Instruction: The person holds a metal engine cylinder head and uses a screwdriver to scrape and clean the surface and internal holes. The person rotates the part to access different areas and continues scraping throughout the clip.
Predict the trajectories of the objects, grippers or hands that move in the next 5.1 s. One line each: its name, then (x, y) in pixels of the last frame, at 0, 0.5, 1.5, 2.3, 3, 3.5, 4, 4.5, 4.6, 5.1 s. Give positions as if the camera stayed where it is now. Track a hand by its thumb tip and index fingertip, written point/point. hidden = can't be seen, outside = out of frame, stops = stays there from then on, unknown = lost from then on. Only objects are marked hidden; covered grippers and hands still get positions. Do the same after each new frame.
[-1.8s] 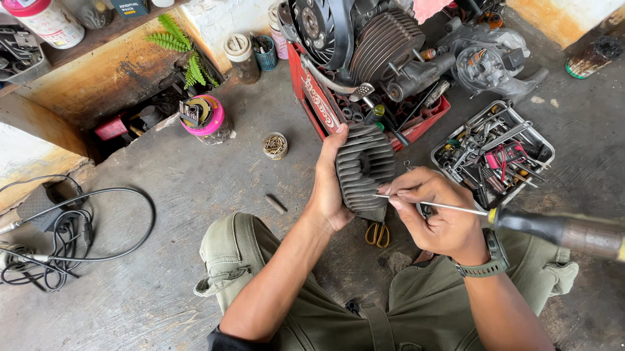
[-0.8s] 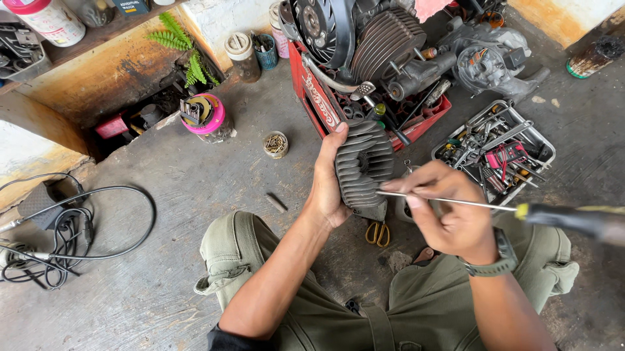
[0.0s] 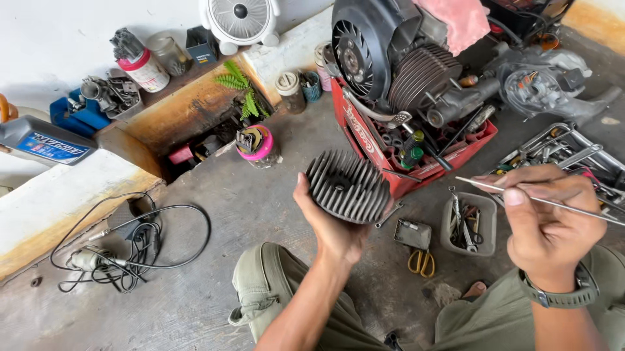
finned metal cylinder head: (348, 187) (327, 188) (352, 187) (379, 203) (386, 205) stops
black and yellow screwdriver: (581, 212) (538, 197) (580, 230) (568, 242) (528, 246) (570, 243) (613, 221) (555, 276) (551, 285) (488, 309)
left hand: (302, 175)/(349, 166) (283, 187)/(313, 164) (295, 188)/(334, 148) (328, 178)/(382, 166) (343, 174)/(390, 172) (338, 177)/(387, 174) (341, 179)/(388, 178) (349, 187)/(388, 184) (347, 189)/(387, 187) (343, 197)/(385, 192)
right hand: (514, 190)/(528, 194) (479, 179)/(493, 183) (481, 195)/(495, 195) (446, 222)/(459, 218) (429, 224)/(427, 224) (451, 226)/(450, 221) (489, 212)/(508, 199) (439, 233)/(452, 229) (437, 237)/(450, 232) (415, 243)/(411, 239)

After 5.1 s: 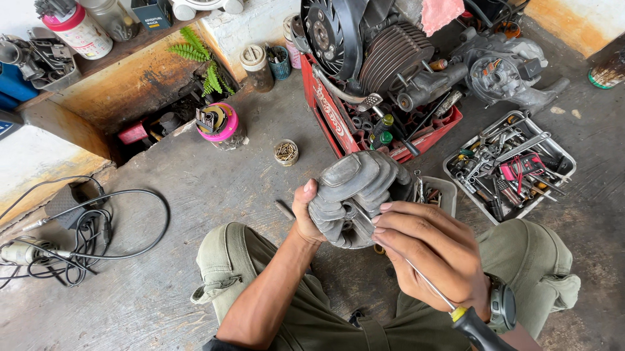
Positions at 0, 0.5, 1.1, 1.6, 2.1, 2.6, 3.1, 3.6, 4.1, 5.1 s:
finned metal cylinder head: (354, 197) (355, 197) (353, 192) (357, 197) (365, 202) (362, 200) (361, 200) (363, 202) (364, 203) (373, 204)
black and yellow screwdriver: (452, 307) (451, 312) (429, 311) (444, 307) (460, 262) (458, 257) (456, 254) (456, 261) (455, 259) (523, 223)
left hand: (309, 184)/(352, 179) (310, 188)/(348, 179) (306, 180)/(345, 169) (315, 174)/(360, 171) (330, 169)/(373, 164) (331, 169)/(372, 165) (323, 157)/(377, 164) (325, 156)/(379, 167) (329, 159)/(377, 169) (330, 161)/(377, 163)
right hand: (381, 239)/(378, 233) (384, 239)/(374, 235) (378, 237)/(368, 233) (382, 227)/(381, 229) (381, 212)/(383, 212) (377, 209)/(383, 209) (369, 204)/(373, 211) (368, 208)/(370, 215) (367, 208)/(371, 214) (407, 197)/(416, 198)

